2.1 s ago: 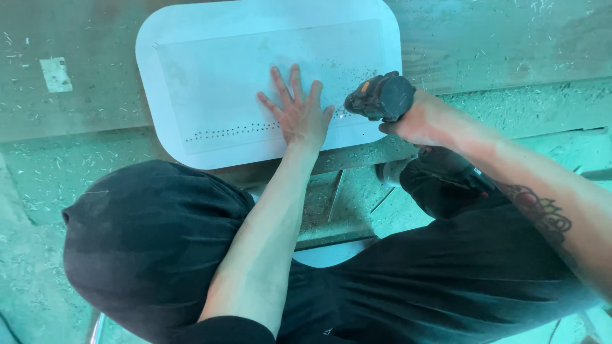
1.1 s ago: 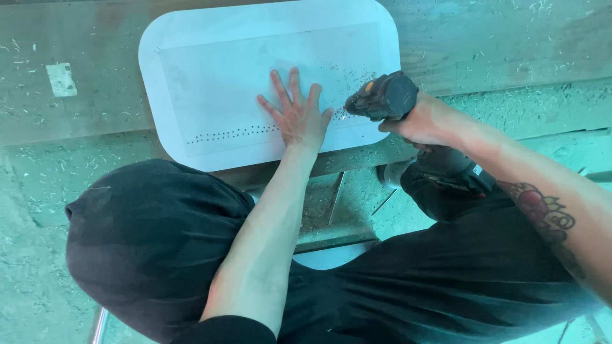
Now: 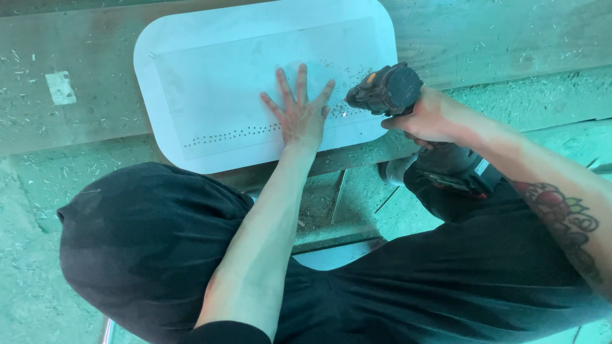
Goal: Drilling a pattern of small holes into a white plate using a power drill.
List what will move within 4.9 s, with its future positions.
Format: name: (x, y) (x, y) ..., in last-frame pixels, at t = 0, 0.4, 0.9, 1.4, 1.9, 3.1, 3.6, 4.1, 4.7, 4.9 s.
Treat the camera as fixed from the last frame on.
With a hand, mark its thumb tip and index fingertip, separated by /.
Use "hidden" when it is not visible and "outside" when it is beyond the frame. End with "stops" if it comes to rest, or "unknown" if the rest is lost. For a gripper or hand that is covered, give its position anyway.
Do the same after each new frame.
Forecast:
left hand: (326, 107)/(332, 84) (329, 108)/(333, 81) (328, 108)/(332, 80) (329, 109)/(333, 80) (330, 109)/(333, 81) (332, 110)/(334, 82) (328, 108)/(334, 80) (328, 107)/(337, 79) (315, 112)/(338, 80) (311, 114)/(339, 79)
right hand: (381, 117)/(400, 129) (383, 126)/(376, 111) (376, 122)/(371, 110) (369, 122)/(368, 113) (368, 120)/(369, 115) (383, 120)/(382, 115) (388, 121)/(396, 127) (384, 124)/(386, 126) (383, 124)/(375, 107) (381, 123)/(372, 107)

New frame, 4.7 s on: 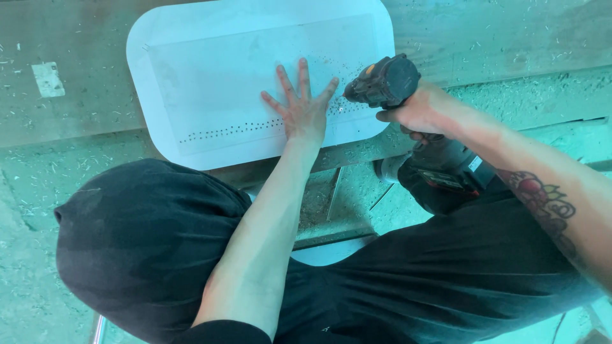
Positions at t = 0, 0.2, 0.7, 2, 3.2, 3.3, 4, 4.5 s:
left hand: (312, 109)/(336, 77) (309, 111)/(336, 76) (317, 107)/(336, 78) (328, 104)/(337, 75) (301, 113)/(337, 76) (302, 112)/(337, 77) (308, 108)/(338, 75) (310, 109)/(338, 76)
right hand: (382, 120)/(374, 103) (380, 119)/(371, 103) (373, 115)/(367, 101) (372, 117)/(369, 107) (386, 116)/(393, 122) (386, 116)/(391, 121) (385, 115)/(378, 107) (383, 116)/(377, 104)

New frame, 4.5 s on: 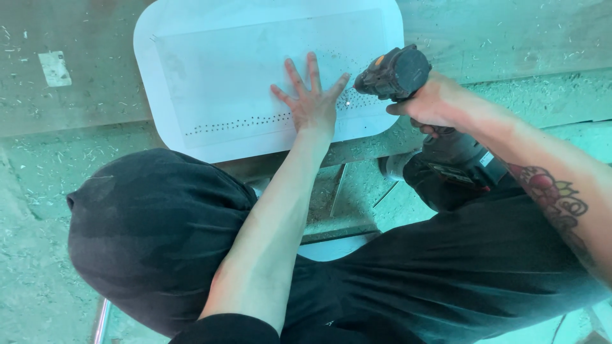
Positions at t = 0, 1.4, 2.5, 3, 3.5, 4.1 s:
black cordless power drill: (404, 80) (406, 85) (420, 76) (411, 81) (405, 84) (403, 81)
left hand: (317, 105)/(345, 72) (312, 108)/(344, 71) (330, 99)/(345, 80) (342, 100)/(347, 72) stops
right hand: (392, 113)/(386, 100) (383, 113)/(378, 85) (403, 107)/(411, 115) (398, 112)/(398, 113) (393, 114)/(395, 115) (385, 111)/(388, 113)

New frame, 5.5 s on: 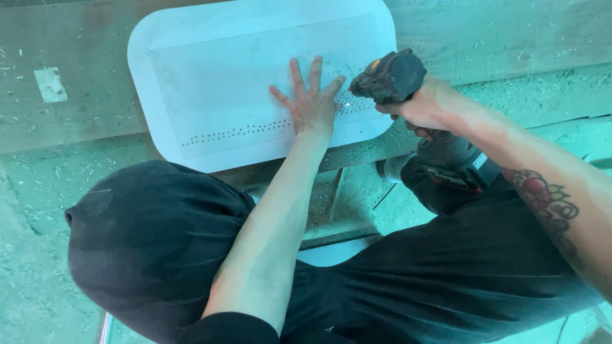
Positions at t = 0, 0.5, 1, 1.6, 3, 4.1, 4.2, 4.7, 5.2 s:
black cordless power drill: (401, 82) (413, 77) (407, 77) (401, 83) (399, 83) (405, 78) (406, 79) (415, 73) (410, 78)
right hand: (385, 111)/(388, 114) (394, 108)/(397, 113) (390, 109)/(398, 114) (390, 112)/(382, 98) (378, 111)/(371, 83) (387, 107)/(391, 108) (387, 106)/(387, 103) (399, 106)/(399, 108) (397, 111)/(400, 116)

